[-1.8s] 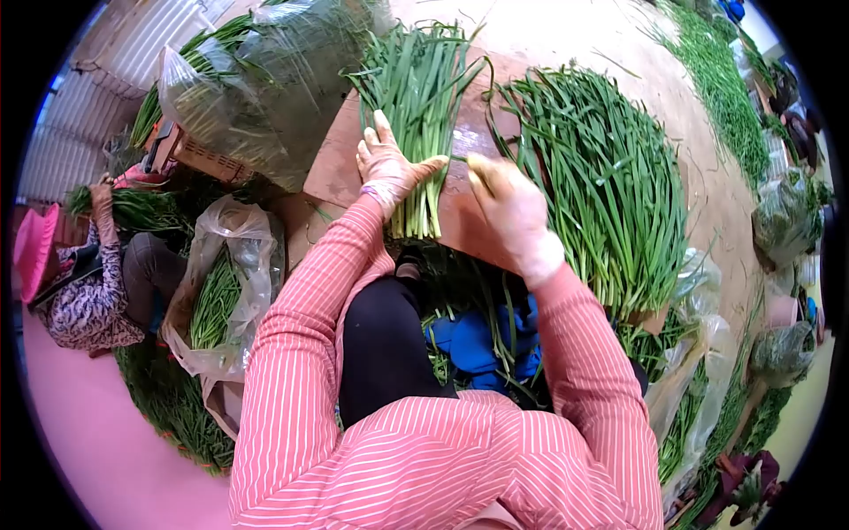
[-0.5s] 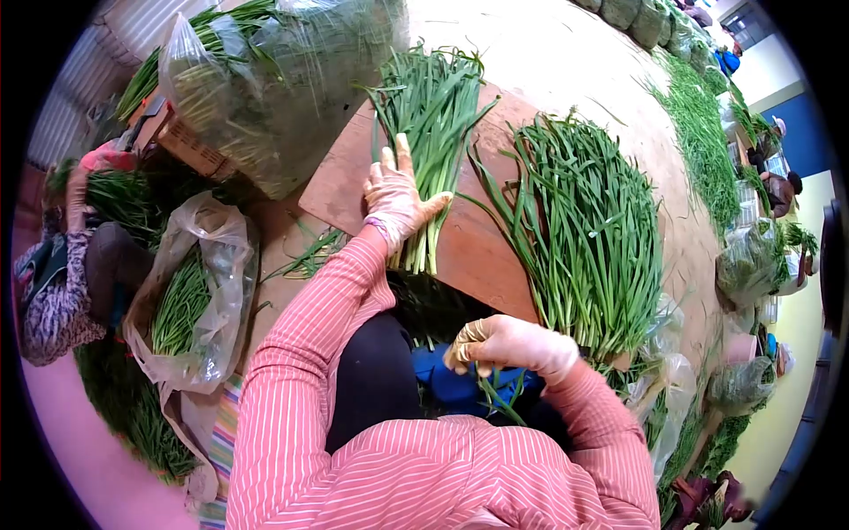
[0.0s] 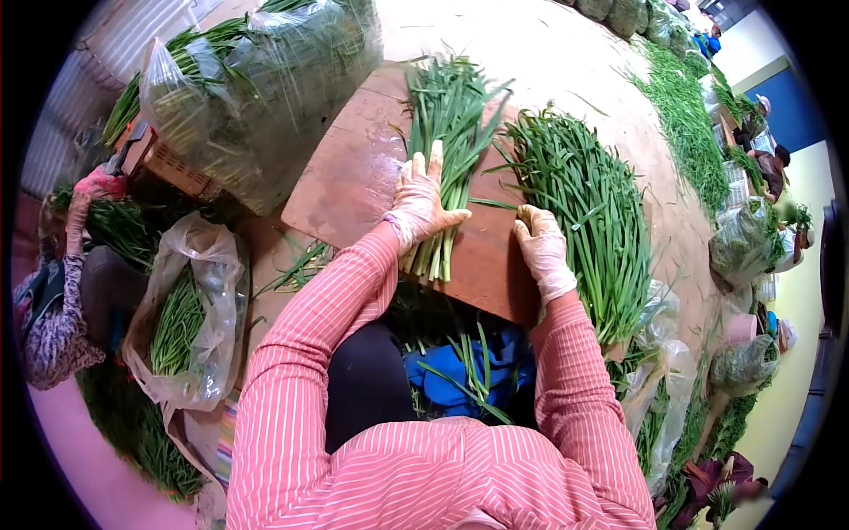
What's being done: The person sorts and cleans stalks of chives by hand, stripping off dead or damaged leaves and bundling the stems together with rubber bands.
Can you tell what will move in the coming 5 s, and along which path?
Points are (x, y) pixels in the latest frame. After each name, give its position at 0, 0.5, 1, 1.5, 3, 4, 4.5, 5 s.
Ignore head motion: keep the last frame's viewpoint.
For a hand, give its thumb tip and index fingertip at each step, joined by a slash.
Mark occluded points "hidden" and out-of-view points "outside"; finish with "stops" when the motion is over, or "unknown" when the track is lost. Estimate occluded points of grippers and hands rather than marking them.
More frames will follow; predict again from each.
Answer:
left hand: (460, 211)/(428, 141) (406, 209)/(368, 168) (381, 203)/(376, 188) (388, 209)/(372, 187) (391, 204)/(387, 199) (516, 297)/(514, 294) (501, 335)/(519, 314) (525, 335)/(532, 337)
right hand: (515, 222)/(520, 207) (488, 202)/(492, 191) (397, 217)/(392, 199) (404, 221)/(417, 204) (419, 357)/(430, 354) (527, 339)/(535, 347) (529, 333)/(541, 339) (507, 366)/(512, 366)

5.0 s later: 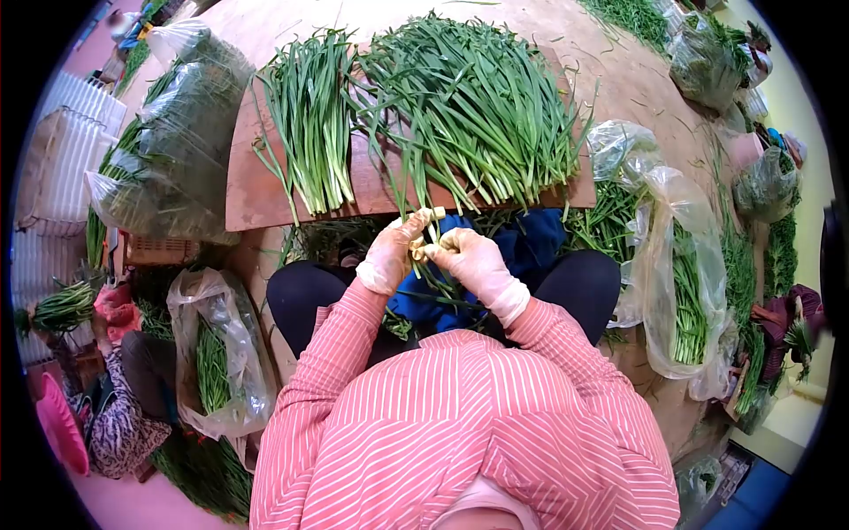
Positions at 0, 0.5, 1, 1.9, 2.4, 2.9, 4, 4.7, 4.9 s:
handful of chive stalks: (411, 179) (404, 181) (410, 180) (420, 182) (423, 181) (380, 167) (418, 171) (379, 164) (385, 169)
left hand: (422, 210)/(441, 211) (411, 215)/(430, 214) (410, 209)/(431, 205) (401, 198)/(438, 205) (421, 207)/(442, 206) (400, 191)/(418, 179) (433, 206)/(444, 206) (398, 186)/(413, 184) (400, 194)/(415, 196)
right hand: (431, 250)/(442, 249) (448, 268)/(461, 286) (426, 263)/(426, 277) (431, 259)/(421, 272) (432, 257)/(425, 275) (462, 209)/(477, 204) (439, 237)/(454, 218) (536, 248)/(537, 254) (638, 229)/(648, 220)

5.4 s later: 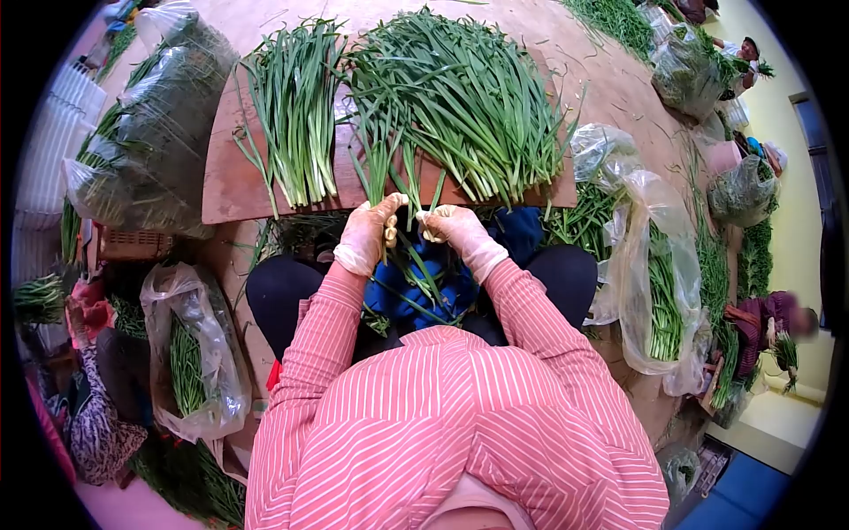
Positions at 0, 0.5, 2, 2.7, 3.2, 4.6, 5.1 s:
handful of chive stalks: (377, 162) (353, 158) (389, 186) (338, 70) (369, 133) (218, 116) hidden
left hand: (396, 195)/(405, 204) (371, 188)/(381, 193) (403, 217)/(426, 217) (359, 99)/(366, 94) (381, 132)/(402, 135) (246, 125)/(246, 122) (285, 109)/(260, 103)
right hand: (419, 215)/(425, 231) (440, 272)/(458, 278) (398, 296)/(411, 318) (447, 251)/(454, 263) (398, 222)/(396, 224) (408, 193)/(415, 170) (408, 211)/(416, 183)

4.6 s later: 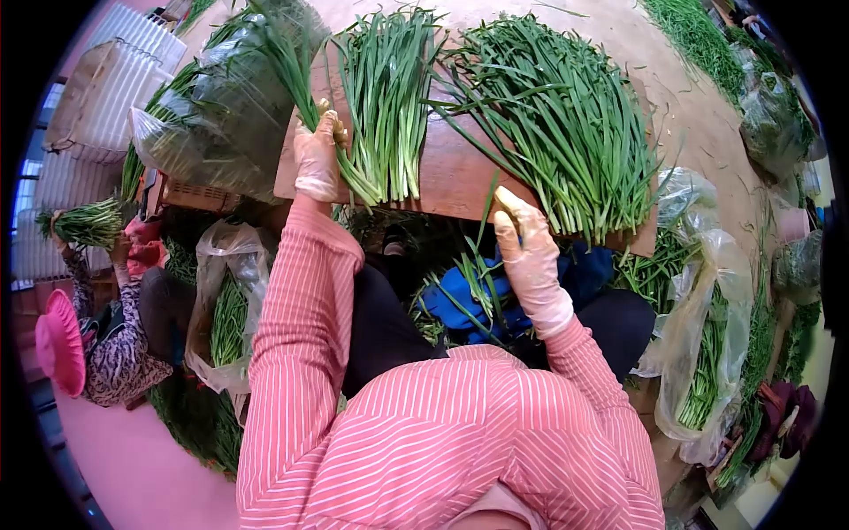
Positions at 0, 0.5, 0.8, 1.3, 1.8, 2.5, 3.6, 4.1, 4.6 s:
handful of chive stalks: hidden hidden hidden (496, 184) (479, 204) (465, 177) (468, 186) (472, 183) (459, 187)
left hand: (333, 110)/(333, 107) (376, 98)/(350, 86) (358, 100)/(331, 90) (485, 213)/(494, 225) (488, 243)/(504, 243) (483, 206)/(505, 194) (493, 212)/(490, 214) (494, 211)/(496, 201) (488, 210)/(509, 200)
right hand: (496, 220)/(506, 195) (490, 232)/(504, 205) (481, 253)/(490, 233) (492, 276)/(506, 277) (474, 309)/(485, 314) (553, 258)/(567, 265) (490, 289)/(505, 283) (532, 273)/(541, 274) (608, 233)/(618, 240)

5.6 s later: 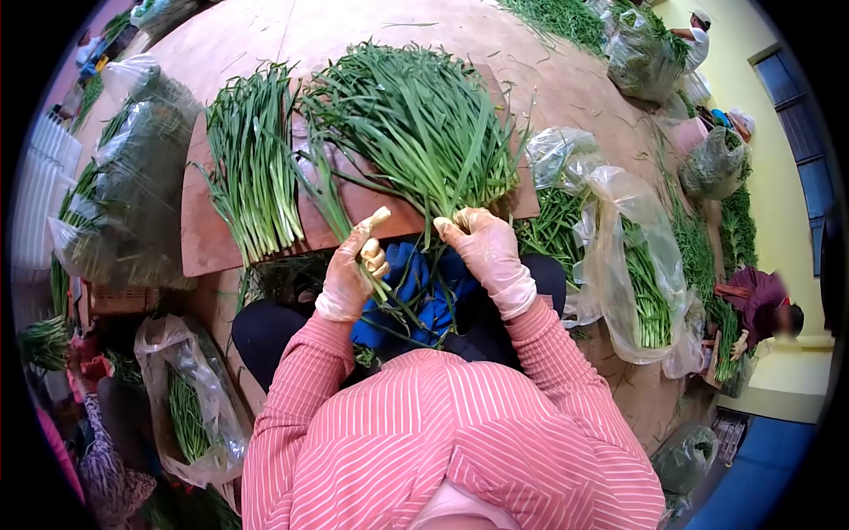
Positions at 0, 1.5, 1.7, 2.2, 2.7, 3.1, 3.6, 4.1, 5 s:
handful of chive stalks: (332, 205) (322, 201) (303, 195) (332, 207) (374, 223) (389, 236) (238, 296) (292, 214) (378, 237)
left hand: (361, 223)/(385, 212) (348, 216)/(365, 204) (325, 216)/(347, 195) (360, 231)/(382, 225) (394, 252)/(408, 259) (403, 279)/(415, 281) (245, 335)/(277, 309) (320, 232)/(341, 216) (403, 272)/(421, 265)
right hand: (438, 225)/(453, 231) (403, 245)/(411, 257) (394, 318)/(406, 313) (429, 233)/(443, 238) (400, 322)/(417, 319) (392, 320)/(398, 325) (418, 255)/(435, 248) (449, 220)/(468, 219) (434, 298)/(426, 312)

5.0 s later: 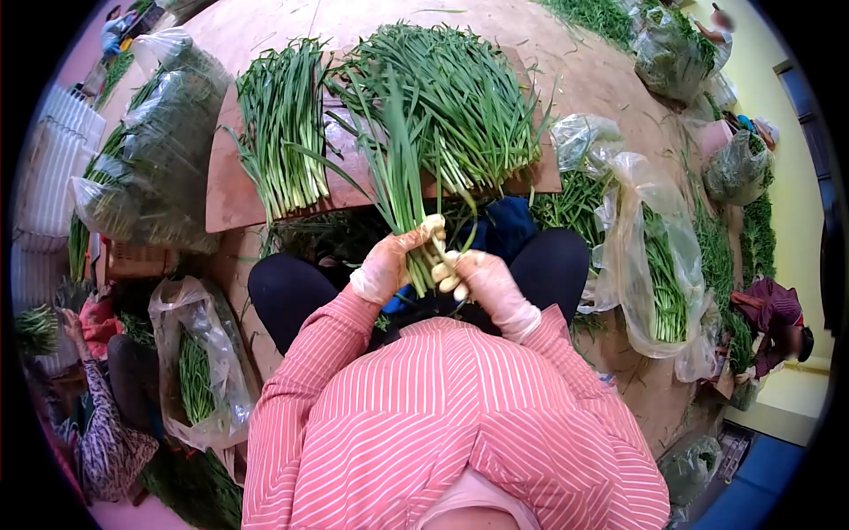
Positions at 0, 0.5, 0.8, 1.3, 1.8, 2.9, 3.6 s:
handful of chive stalks: (402, 192) (411, 188) (414, 187) (358, 148) (307, 63) (318, 125) hidden
left hand: (424, 226)/(442, 223) (425, 232)/(449, 231) (426, 232)/(445, 226) (382, 171)/(401, 149) (357, 102)/(360, 92) (363, 161)/(353, 158) (252, 149)/(229, 143)
right hand: (453, 256)/(444, 270) (409, 265)/(418, 293) (405, 276)/(414, 302) (409, 325)/(428, 340) (445, 230)/(452, 245) (370, 238)/(375, 241) (396, 221)/(399, 224)

